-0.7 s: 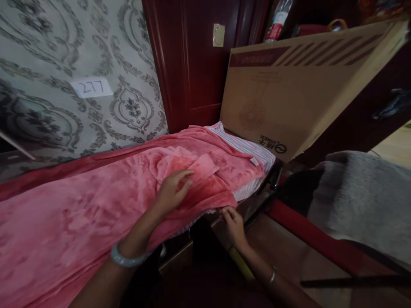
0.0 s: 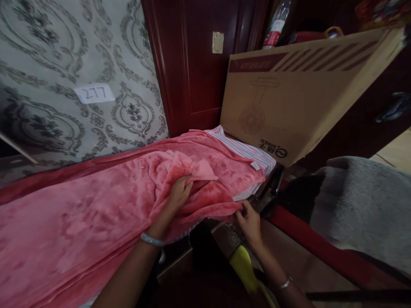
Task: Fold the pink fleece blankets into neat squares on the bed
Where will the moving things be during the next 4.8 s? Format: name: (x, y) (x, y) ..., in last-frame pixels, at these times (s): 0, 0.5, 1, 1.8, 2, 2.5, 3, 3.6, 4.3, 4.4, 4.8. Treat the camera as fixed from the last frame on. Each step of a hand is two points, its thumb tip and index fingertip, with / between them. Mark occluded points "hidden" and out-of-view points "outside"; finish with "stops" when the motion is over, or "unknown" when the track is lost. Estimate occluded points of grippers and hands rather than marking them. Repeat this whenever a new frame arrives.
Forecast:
pink fleece blanket: (106, 205) (98, 212) (107, 203) (97, 213) (97, 213) (98, 212) (100, 210) (93, 215) (119, 219) (123, 217) (142, 192)
left hand: (191, 182)/(195, 178) (197, 185)/(203, 174) (198, 183)/(200, 185) (205, 195)/(202, 191) (205, 196)/(203, 193) (200, 186)/(205, 186) (199, 191)/(205, 184) (152, 213)/(156, 198) unknown
right hand: (237, 210)/(233, 206) (215, 205)/(207, 197) (232, 210)/(228, 208) (211, 207)/(208, 194) (219, 195)/(221, 184) (215, 185)/(211, 183) (212, 184)/(207, 178) (234, 161)/(236, 159) (245, 174)/(246, 171) (245, 176)/(246, 173) (256, 175)/(257, 174)

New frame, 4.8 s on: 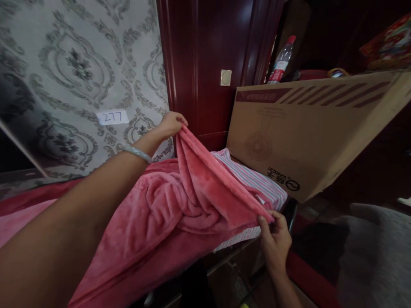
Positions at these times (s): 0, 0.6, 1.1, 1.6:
pink fleece blanket: (132, 222) (154, 184) (159, 184) (166, 183)
left hand: (181, 129)/(187, 126) (237, 131)/(241, 129) (231, 158)/(233, 155) (227, 154)/(227, 157)
right hand: (262, 215)/(264, 212) (288, 207)/(292, 205) (282, 205)/(285, 207) (286, 205)/(290, 206)

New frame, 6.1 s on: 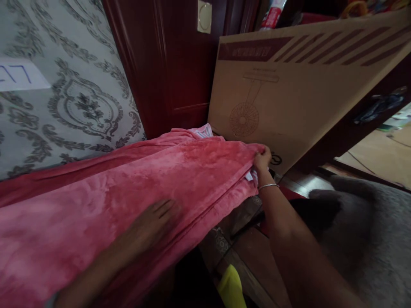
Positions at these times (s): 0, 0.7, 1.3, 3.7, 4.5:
pink fleece blanket: (103, 214) (93, 221) (93, 221) (170, 178) (147, 198)
left hand: (169, 219)/(182, 207) (178, 223)/(187, 205) (174, 189)/(179, 183) (191, 137)/(190, 140) (169, 149)/(167, 151)
right hand: (256, 154)/(258, 148) (212, 157)/(214, 149) (199, 168)/(198, 160) (236, 146)/(236, 145) (237, 148)/(238, 146)

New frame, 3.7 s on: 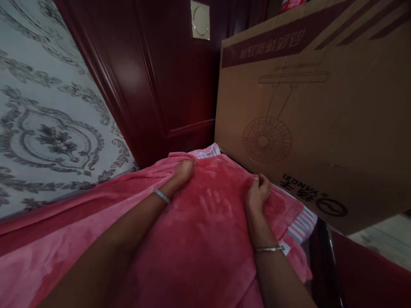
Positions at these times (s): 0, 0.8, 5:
pink fleece blanket: (151, 248) (102, 301) outside
left hand: (194, 164)/(192, 167) (164, 182)/(163, 184) unknown
right hand: (258, 178)/(258, 174) (259, 180)/(260, 176) outside

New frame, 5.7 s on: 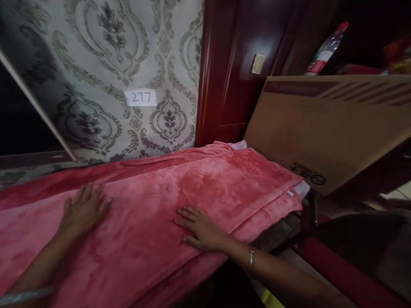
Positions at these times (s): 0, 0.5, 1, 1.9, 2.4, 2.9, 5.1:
right hand: (180, 244)/(174, 222) (213, 199)/(212, 183) (219, 205)/(217, 191) (236, 189)/(236, 179) (230, 168)/(232, 159) (224, 173)/(224, 167) (238, 157)/(236, 153)

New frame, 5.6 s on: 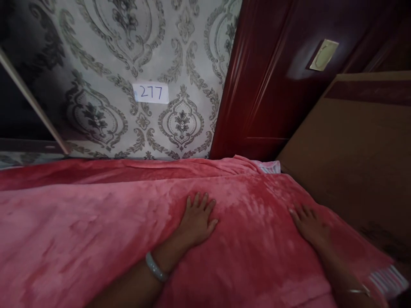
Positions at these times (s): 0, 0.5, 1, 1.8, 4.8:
pink fleece blanket: (141, 235) (141, 235) (141, 235) (141, 235) (157, 276)
left hand: (217, 220)/(215, 201) (217, 219)/(214, 201) (213, 220)/(212, 206) (127, 247)/(131, 223) outside
right hand: (290, 205)/(291, 197) (289, 207)/(290, 199) (286, 202)/(288, 196) (221, 233)/(219, 214) (225, 237)/(221, 214)

